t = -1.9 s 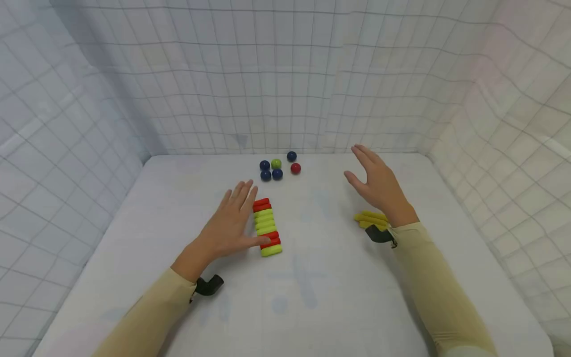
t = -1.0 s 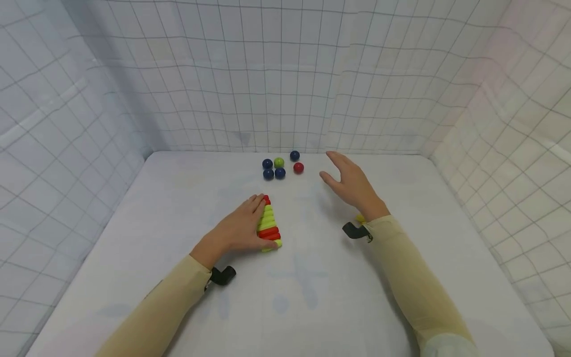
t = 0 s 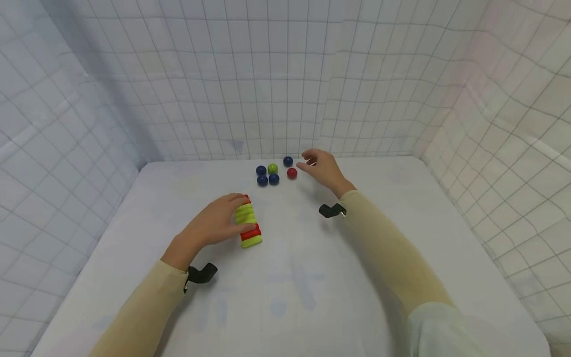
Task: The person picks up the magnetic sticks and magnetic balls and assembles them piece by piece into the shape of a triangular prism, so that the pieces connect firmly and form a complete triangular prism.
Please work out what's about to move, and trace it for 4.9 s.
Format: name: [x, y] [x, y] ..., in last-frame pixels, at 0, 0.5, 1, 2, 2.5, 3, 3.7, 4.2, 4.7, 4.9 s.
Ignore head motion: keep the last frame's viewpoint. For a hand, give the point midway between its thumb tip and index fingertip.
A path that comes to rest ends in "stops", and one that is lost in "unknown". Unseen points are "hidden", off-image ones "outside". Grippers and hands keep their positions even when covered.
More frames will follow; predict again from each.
red magnetic ball: [292, 174] [292, 173] [293, 171] [306, 220] [305, 226] stops
lime magnetic stick: [252, 241] [252, 241] [252, 241] [252, 241] [257, 246] [259, 245] [282, 223] [287, 226] stops
left hand: [243, 213] [244, 238] [243, 237] [243, 246] [245, 249] [248, 249] [273, 224] [279, 227] stops
right hand: [290, 160] [284, 168] [283, 171] [297, 222] [295, 227] stops

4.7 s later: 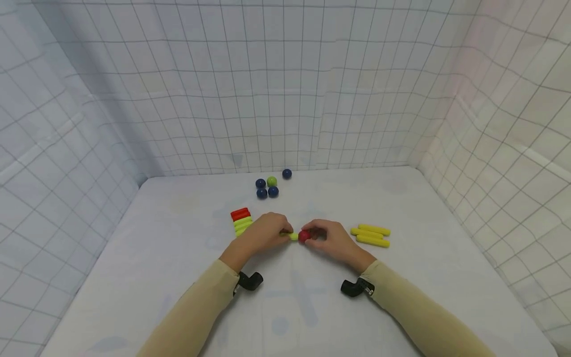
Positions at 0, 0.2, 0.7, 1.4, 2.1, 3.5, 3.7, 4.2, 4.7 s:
lime magnetic stick: [291, 236] [290, 236] [290, 230] [294, 226] stops
dark blue magnetic ball: [261, 193] [261, 193] [261, 193] [261, 193] [263, 193] [268, 200] [272, 207] [273, 216] [281, 220]
left hand: [283, 236] [282, 236] [260, 209] [251, 187] [253, 190] [259, 200] [264, 206] [266, 216] [272, 219]

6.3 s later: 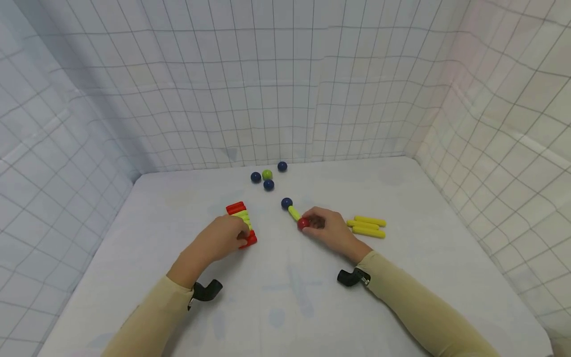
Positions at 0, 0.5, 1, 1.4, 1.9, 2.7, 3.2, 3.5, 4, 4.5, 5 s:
red magnetic stick: [249, 241] [256, 245] [259, 247] [264, 237] [280, 220] [288, 223] stops
left hand: [238, 243] [247, 249] [252, 250] [257, 239] [274, 222] [283, 224] [284, 224] [281, 218] [256, 188] [257, 178] [261, 185]

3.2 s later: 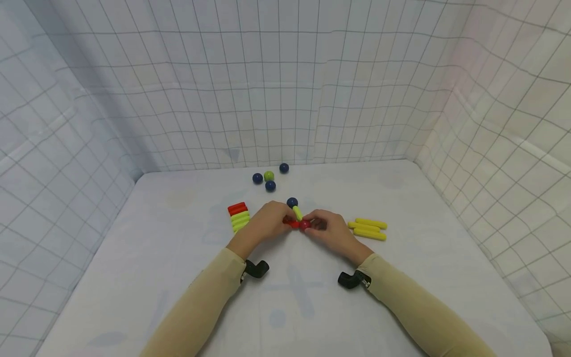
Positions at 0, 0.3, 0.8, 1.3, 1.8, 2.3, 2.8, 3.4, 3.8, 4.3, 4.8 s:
dark blue magnetic ball: [270, 185] [270, 185] [270, 185] [270, 185] [271, 185] [272, 191] [273, 192] [268, 206] [268, 217] [272, 223] [275, 224]
left hand: [285, 225] [282, 219] [258, 188] [259, 179] [263, 185] [264, 189] [265, 191] [261, 207] [260, 218] [264, 224] [266, 223]

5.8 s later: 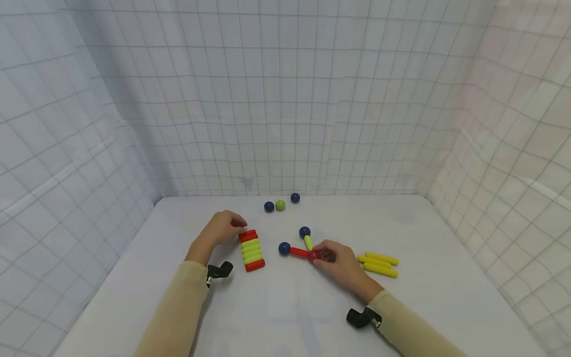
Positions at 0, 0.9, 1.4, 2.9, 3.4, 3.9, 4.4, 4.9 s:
red magnetic stick: [247, 233] [246, 231] [248, 231] [293, 230] [293, 236] [294, 240] [291, 244] [290, 246]
left hand: [238, 228] [237, 230] [238, 230] [285, 228] [285, 236] [286, 240] [283, 245] [252, 212]

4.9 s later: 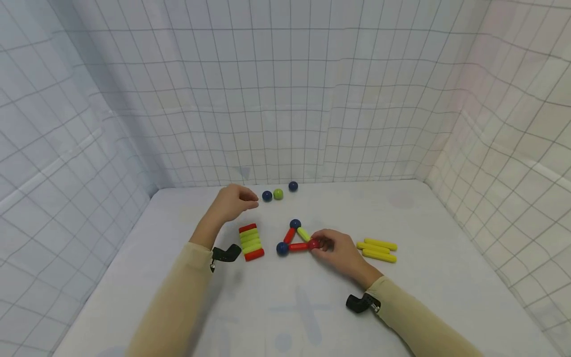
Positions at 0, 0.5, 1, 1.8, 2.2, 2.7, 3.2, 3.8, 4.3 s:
red magnetic stick: [247, 227] [247, 227] [247, 226] [257, 211] [275, 199] [290, 205] [295, 211] stops
left hand: [249, 203] [237, 219] [239, 225] [250, 212] [267, 198] [283, 205] [287, 212] [287, 214] [272, 203]

